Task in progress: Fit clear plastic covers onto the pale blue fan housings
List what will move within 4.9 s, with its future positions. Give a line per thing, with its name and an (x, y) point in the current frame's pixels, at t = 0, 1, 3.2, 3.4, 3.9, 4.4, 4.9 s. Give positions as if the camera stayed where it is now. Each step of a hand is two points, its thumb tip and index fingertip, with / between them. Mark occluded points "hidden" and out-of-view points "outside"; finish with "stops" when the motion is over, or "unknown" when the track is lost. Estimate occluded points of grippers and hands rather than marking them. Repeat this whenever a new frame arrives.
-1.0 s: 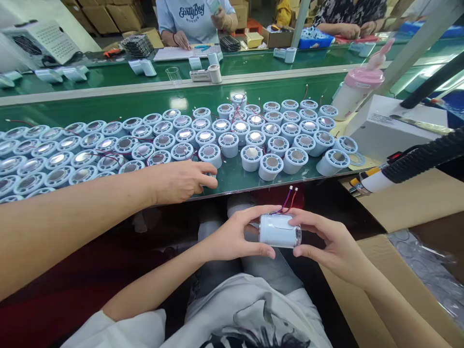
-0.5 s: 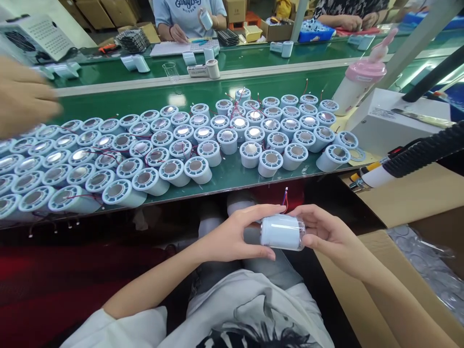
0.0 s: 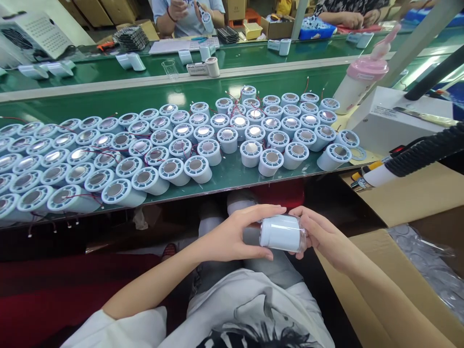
pale blue fan housing: (280, 233) (281, 233) (292, 74) stops
clear plastic cover: (287, 235) (287, 235) (291, 76) stops
pale blue fan housing: (198, 169) (198, 169) (246, 211) (262, 240) (273, 228) (277, 226) (279, 232)
clear plastic cover: hidden hidden (332, 227) (291, 214) (279, 228) (282, 227) (287, 233)
left hand: (274, 264)/(287, 211) (279, 264)/(284, 210) (249, 191)/(255, 202) (278, 222)/(277, 231) (278, 254)/(285, 215) (277, 253)/(282, 204) (275, 263)/(285, 210)
right hand: (297, 214)/(288, 221) (296, 252)/(289, 220) (330, 246)/(316, 223) (292, 226)/(278, 214) (292, 213)/(297, 235) (291, 247)/(288, 221) (295, 237)/(288, 219)

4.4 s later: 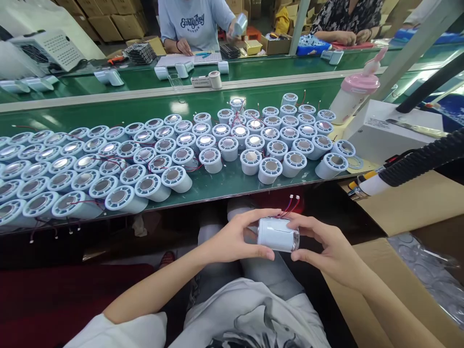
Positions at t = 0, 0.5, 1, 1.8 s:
left hand: (277, 261)/(282, 212) (274, 271)/(285, 218) (273, 270)/(285, 219) (277, 262)/(282, 214)
right hand: (291, 255)/(287, 229) (294, 246)/(288, 227) (295, 222)/(288, 231) (292, 257)/(284, 228)

